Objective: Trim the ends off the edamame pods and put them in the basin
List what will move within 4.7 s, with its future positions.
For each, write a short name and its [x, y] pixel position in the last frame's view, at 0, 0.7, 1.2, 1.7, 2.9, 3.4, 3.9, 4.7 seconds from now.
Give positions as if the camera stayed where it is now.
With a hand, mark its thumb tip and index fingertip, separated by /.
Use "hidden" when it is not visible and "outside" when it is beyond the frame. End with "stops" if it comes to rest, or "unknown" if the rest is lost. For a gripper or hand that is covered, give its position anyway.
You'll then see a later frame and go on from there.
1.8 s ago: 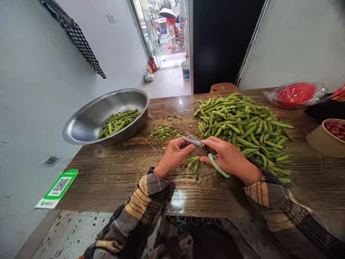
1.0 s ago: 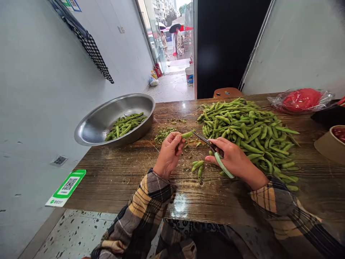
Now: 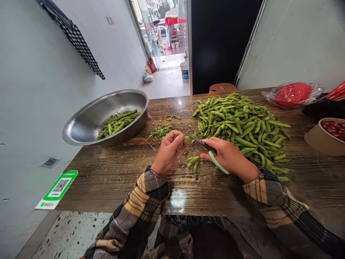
edamame pod: [192, 162] [192, 162] [191, 155] [183, 132] [184, 141] [185, 139] [185, 145] hidden
left hand: [186, 137]/[183, 138] [196, 149]/[194, 150] [196, 151]/[194, 151] [183, 136]/[183, 134] [191, 141]/[189, 141] [190, 140]/[188, 139] [195, 146]/[196, 143] [192, 143]/[194, 148]
right hand: [202, 155]/[200, 145] [203, 152]/[202, 141] [203, 153]/[201, 142] [203, 152]/[202, 138] [202, 156]/[199, 145] [201, 156]/[199, 142] [201, 160]/[198, 142] [204, 151]/[202, 139]

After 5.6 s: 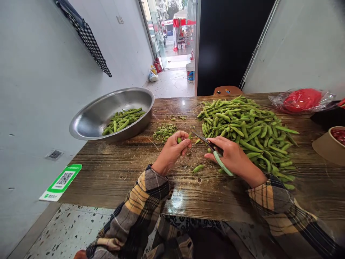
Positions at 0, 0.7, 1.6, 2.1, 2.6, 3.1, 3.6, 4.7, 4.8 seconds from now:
small edamame pod: [181, 140] [190, 142] [189, 141] [188, 143] [190, 142] hidden hidden hidden hidden
edamame pod: [198, 168] [198, 168] [198, 168] [198, 168] [198, 168] [198, 168] [198, 160] [187, 145] [188, 145]
left hand: [192, 139]/[189, 139] [198, 144]/[197, 146] [192, 140]/[188, 138] [196, 143]/[193, 142] [195, 144]/[191, 143] [202, 151]/[201, 156] [202, 166]/[202, 166] [199, 149]/[196, 149] [198, 149]/[195, 149]
right hand: [206, 155]/[205, 142] [203, 161]/[201, 146] [204, 158]/[202, 143] [202, 161]/[200, 146] [202, 160]/[200, 148] [207, 152]/[207, 140] [207, 151]/[205, 140] [203, 165]/[200, 148] [204, 163]/[201, 149]

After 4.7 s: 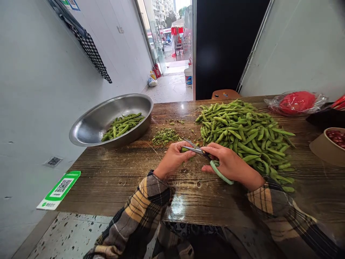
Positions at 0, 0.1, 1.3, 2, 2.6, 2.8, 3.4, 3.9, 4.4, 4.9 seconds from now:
green-handled scissors: [209, 158] [209, 157] [215, 156] [208, 156] [209, 156] [208, 156] [208, 154] [247, 131] [258, 130] [250, 131]
edamame pod: [186, 149] [186, 149] [185, 144] [186, 147] [185, 145] [181, 144] [178, 158] hidden hidden hidden
left hand: [197, 153]/[195, 153] [197, 153]/[194, 153] [185, 141]/[181, 140] [192, 145]/[187, 145] [194, 146]/[190, 146] [191, 144]/[187, 144] [186, 145]/[179, 146] [119, 102]/[107, 93] outside/[235, 226] [194, 146]/[194, 136]
right hand: [202, 169]/[199, 152] [203, 167]/[200, 153] [205, 160]/[203, 147] [201, 163]/[200, 148] [202, 161]/[201, 150] [202, 163]/[201, 153] [204, 161]/[201, 152] [238, 128]/[232, 121] [251, 123]/[244, 120] [241, 127]/[236, 123]

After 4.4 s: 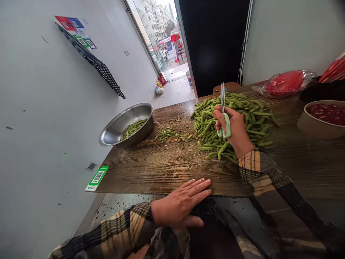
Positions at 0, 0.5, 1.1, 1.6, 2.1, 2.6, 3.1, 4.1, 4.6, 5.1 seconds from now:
green-handled scissors: [224, 115] [220, 117] [220, 119] [227, 111] [222, 113] [224, 114] [219, 117] [208, 127] [194, 140] [193, 142]
edamame pod: hidden hidden hidden hidden hidden [198, 135] [192, 141] [182, 135] [176, 135] [177, 140]
heap of pod trimmings: [167, 134] [167, 133] [172, 127] stops
left hand: [203, 229]/[212, 191] [186, 137]/[187, 130] [160, 156]/[154, 147] [204, 135]/[200, 123] [221, 132]/[224, 119] [201, 140]/[208, 131] [194, 169]/[191, 145] [181, 138]/[182, 133] [176, 137]/[179, 137] [181, 140]/[184, 137]
right hand: [214, 111]/[215, 109] [209, 115]/[211, 113] [209, 116]/[210, 113] [216, 107]/[216, 106] [213, 112]/[213, 106] [214, 111]/[215, 106] [208, 115]/[210, 110] [198, 127]/[200, 121] [190, 146]/[190, 135] [190, 149]/[187, 137]

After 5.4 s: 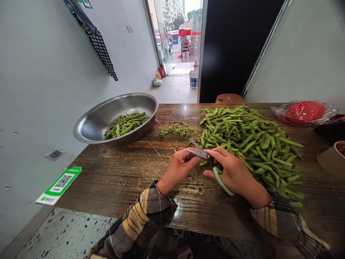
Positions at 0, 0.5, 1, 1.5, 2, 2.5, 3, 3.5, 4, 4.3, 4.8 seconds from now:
green-handled scissors: [212, 161] [213, 164] [215, 157] [216, 159] [219, 157] [218, 156] [220, 154] [213, 160] stops
edamame pod: [193, 156] [191, 155] [185, 145] [196, 151] [188, 145] hidden hidden hidden hidden hidden hidden
slender edamame pod: [203, 163] [203, 163] [203, 163] [203, 163] [203, 163] [204, 165] [192, 154] [192, 155] [191, 156] [191, 156] [187, 151]
left hand: [203, 158]/[203, 156] [199, 159]/[199, 158] [185, 147]/[183, 144] [196, 154]/[193, 151] [183, 146]/[182, 145] [201, 162]/[202, 164] [199, 154]/[197, 158] [198, 153]/[199, 155] [201, 156]/[202, 157] [201, 156]/[201, 157] [194, 151]/[193, 153]
right hand: [205, 170]/[203, 153] [209, 169]/[204, 155] [209, 165]/[208, 147] [208, 167]/[208, 149] [211, 160]/[212, 147] [210, 159]/[211, 146] [211, 158]/[213, 144] [209, 168]/[206, 151] [206, 172]/[203, 152] [206, 169]/[203, 153] [209, 168]/[206, 154]

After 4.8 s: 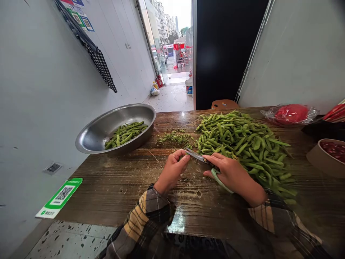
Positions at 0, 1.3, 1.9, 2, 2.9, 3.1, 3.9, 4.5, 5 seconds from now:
green-handled scissors: [209, 164] [219, 158] [227, 151] [227, 151] [213, 161] [213, 161] [215, 161] [212, 163] [218, 157]
slender edamame pod: [184, 156] [175, 162] hidden hidden hidden hidden hidden hidden hidden
curved edamame pod: hidden hidden [205, 156] [204, 155] [193, 156] [194, 157] [183, 151] [189, 154] [178, 157]
left hand: [191, 156]/[191, 158] [179, 149]/[177, 154] [205, 157]/[206, 156] [205, 156]/[204, 157] [196, 159]/[193, 158] [199, 162]/[195, 162] [186, 153]/[184, 153] [190, 155]/[187, 156] [179, 150]/[178, 152]
right hand: [206, 172]/[203, 158] [211, 161]/[211, 148] [217, 152]/[218, 142] [217, 152]/[218, 142] [207, 170]/[205, 153] [207, 171]/[204, 153] [207, 169]/[206, 152] [204, 172]/[202, 155] [209, 162]/[210, 149]

